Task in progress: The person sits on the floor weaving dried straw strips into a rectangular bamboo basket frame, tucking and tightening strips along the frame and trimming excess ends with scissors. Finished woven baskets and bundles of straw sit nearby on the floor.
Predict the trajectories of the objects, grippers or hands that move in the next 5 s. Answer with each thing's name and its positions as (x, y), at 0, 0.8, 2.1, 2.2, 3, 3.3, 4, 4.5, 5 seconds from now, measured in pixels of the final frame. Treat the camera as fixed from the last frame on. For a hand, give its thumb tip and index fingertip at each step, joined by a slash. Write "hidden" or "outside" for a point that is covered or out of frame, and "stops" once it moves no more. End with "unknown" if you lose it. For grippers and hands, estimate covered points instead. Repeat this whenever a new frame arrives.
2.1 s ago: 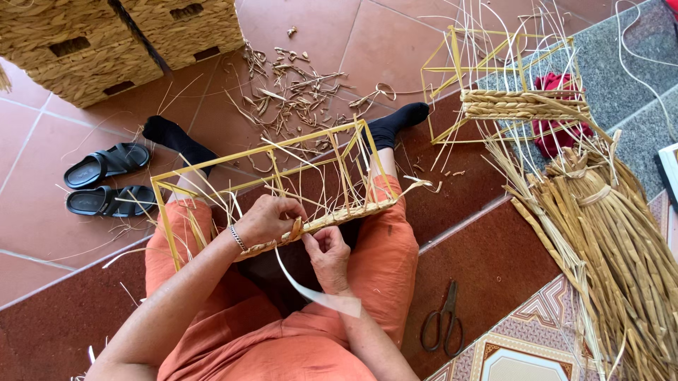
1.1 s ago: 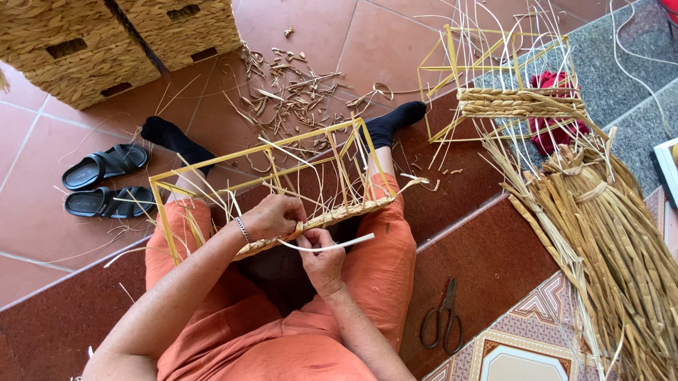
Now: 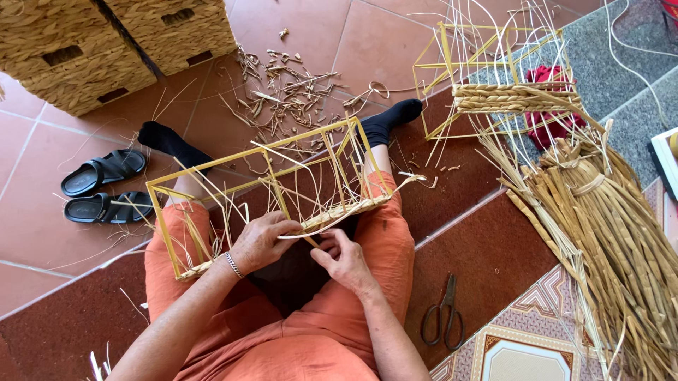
long pale straw strip: (316, 232) (301, 207) (297, 238) (301, 228) (294, 223) (292, 225) (253, 296) (293, 274) (291, 278)
left hand: (294, 238)/(298, 227) (277, 228)/(293, 210) (302, 210)/(299, 204) (306, 210)/(304, 204) (307, 226)/(312, 218) (303, 223)/(307, 220) (298, 235)/(303, 224) (303, 224)/(301, 226) (301, 227)/(305, 219)
right hand: (318, 252)/(325, 243) (318, 222)/(312, 228) (311, 231)/(308, 222) (314, 232)/(314, 226) (310, 227)/(320, 230) (309, 228)/(317, 227) (321, 241)/(326, 243) (312, 240)/(314, 242) (316, 235)/(314, 244)

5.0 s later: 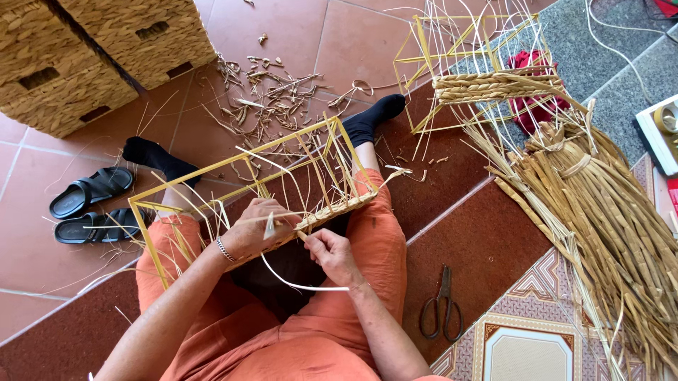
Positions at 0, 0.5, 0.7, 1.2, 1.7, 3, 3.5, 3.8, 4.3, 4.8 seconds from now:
yellow rectangular basket frame, partly woven: (254, 199) (255, 199) (253, 198) (252, 200) (251, 199) (247, 201) (235, 202) (237, 201) (224, 200) (228, 200)
black scissors: (442, 303) (442, 303) (442, 303) (442, 303) (442, 303) (442, 303) (442, 303) (442, 302) (424, 304) (388, 264)
long pale straw strip: (286, 283) (292, 244) (288, 271) (297, 284) (303, 265) (244, 304) hidden hidden hidden hidden
tan straw strip: (397, 173) (397, 173) (397, 173) (397, 173) (397, 173) (397, 173) (397, 173) (397, 173) (391, 170) (305, 150)
left hand: (293, 231)/(296, 222) (295, 220)/(295, 210) (295, 224)/(299, 217) (295, 234)/(297, 217) (295, 227)/(291, 231) (290, 230)/(292, 226) (252, 305)/(259, 305) (338, 245)/(344, 233) (362, 179)/(358, 176) (330, 169)/(336, 175)
right hand: (309, 238)/(307, 247) (306, 240)/(302, 225) (307, 238)/(313, 236) (303, 228)/(312, 234) (304, 229)/(311, 231) (332, 234)/(334, 235) (384, 213)/(387, 213) (411, 274)/(420, 270) (417, 309)/(433, 304) (401, 260)/(361, 247)

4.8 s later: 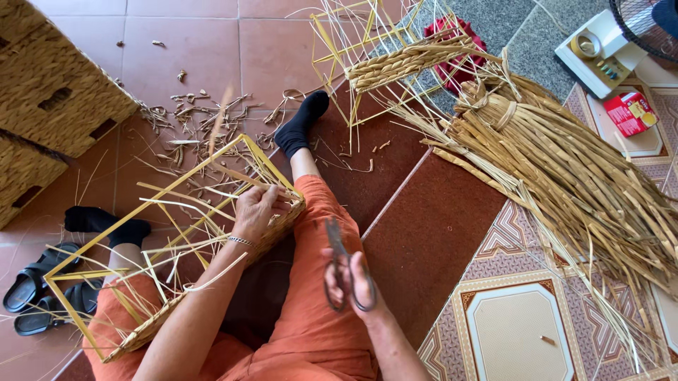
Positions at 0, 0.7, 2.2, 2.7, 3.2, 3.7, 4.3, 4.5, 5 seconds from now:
yellow rectangular basket frame, partly woven: (180, 246) (181, 248) (193, 239) stops
black scissors: (342, 265) (314, 245) (402, 286) stops
tan straw strip: (238, 176) (239, 194) (320, 277) (298, 315) (283, 312) (266, 267) (257, 261) stops
left hand: (274, 186)/(284, 190) (281, 202)/(289, 204) (296, 324)/(297, 325) (257, 283)/(260, 270) (255, 257)/(246, 253) (248, 249)/(250, 248) stops
right hand: (362, 255)/(324, 253) (327, 229)/(295, 240) (335, 264)/(323, 247) (288, 260)/(285, 263) (276, 248)/(274, 251) (268, 258)/(271, 260) (263, 255)/(268, 261) stops

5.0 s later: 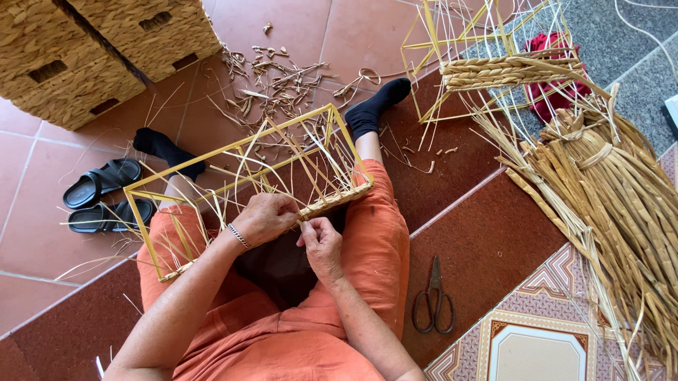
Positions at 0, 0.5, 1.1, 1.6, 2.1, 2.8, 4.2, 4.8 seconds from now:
left hand: (295, 215)/(295, 211) (295, 216)/(296, 212) (284, 212)/(293, 212) (294, 215)/(297, 212) (300, 221)/(295, 215) (291, 216)/(292, 212) (283, 200)/(286, 200) (302, 220)/(302, 211)
right hand: (304, 223)/(305, 230) (296, 223)/(302, 228) (300, 225)/(298, 223) (301, 220)/(303, 226) (305, 227)/(305, 222) (300, 224)/(305, 231) (304, 221)/(307, 228) (316, 241)/(316, 237)

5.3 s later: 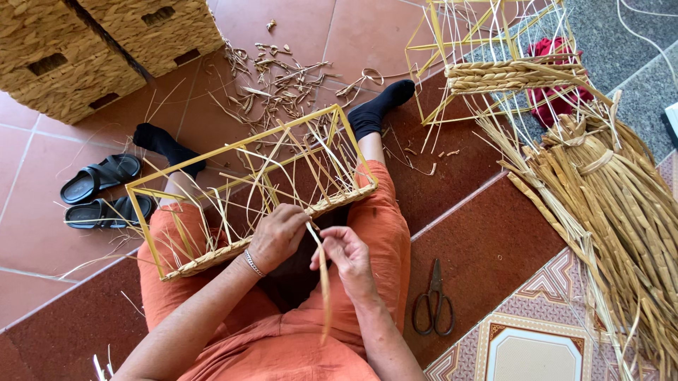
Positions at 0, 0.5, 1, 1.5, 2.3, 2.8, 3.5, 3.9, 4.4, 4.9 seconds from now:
tan straw strip: (323, 270) (233, 224) (254, 165) (266, 159) (235, 149) (283, 209) (292, 210) (287, 209) (289, 211) (297, 216)
left hand: (304, 224)/(305, 215) (299, 211)/(296, 207) (275, 174)/(279, 175) (266, 153)/(264, 139) (247, 176)/(249, 162) (274, 208)/(279, 193) (292, 209)/(304, 206) (294, 209)/(297, 202) (300, 211)/(299, 208) (306, 215)/(298, 211)
right hand: (326, 241)/(322, 236) (310, 219)/(315, 221) (307, 216)/(315, 220) (306, 215)/(305, 200) (307, 214)/(305, 208) (306, 213)/(303, 207) (311, 222)/(312, 220) stops

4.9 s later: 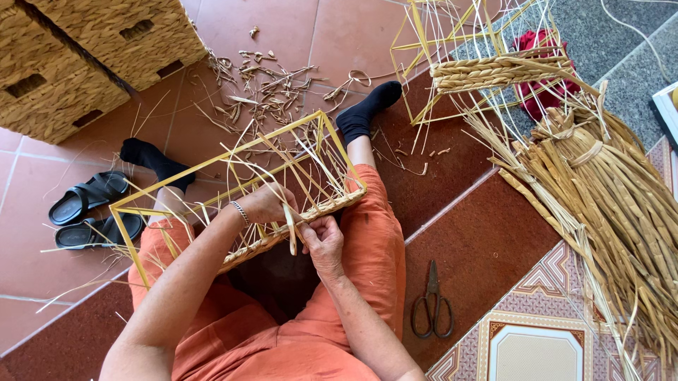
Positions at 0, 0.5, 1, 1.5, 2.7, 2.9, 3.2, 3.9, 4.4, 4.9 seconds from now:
tan straw strip: (290, 224) (288, 223) (287, 225) (332, 231) (338, 248) (335, 252) (317, 251) (336, 253) (312, 234) (291, 217)
left hand: (299, 223)/(291, 219) (295, 224)/(299, 219) (294, 223)/(302, 213) (292, 219)/(299, 215) (298, 224)/(296, 220) (300, 230)/(298, 223) (300, 225)/(299, 222) (288, 225)/(300, 216) (296, 212)/(295, 195) (289, 206)/(298, 195)
right hand: (303, 225)/(312, 226) (303, 224)/(311, 224) (307, 225)/(311, 225) (368, 244)/(368, 246) (319, 246)/(325, 247) (315, 248)/(319, 249) (321, 263)/(325, 243) (350, 236)/(341, 249) (316, 231)/(319, 246) (319, 215)/(320, 216)

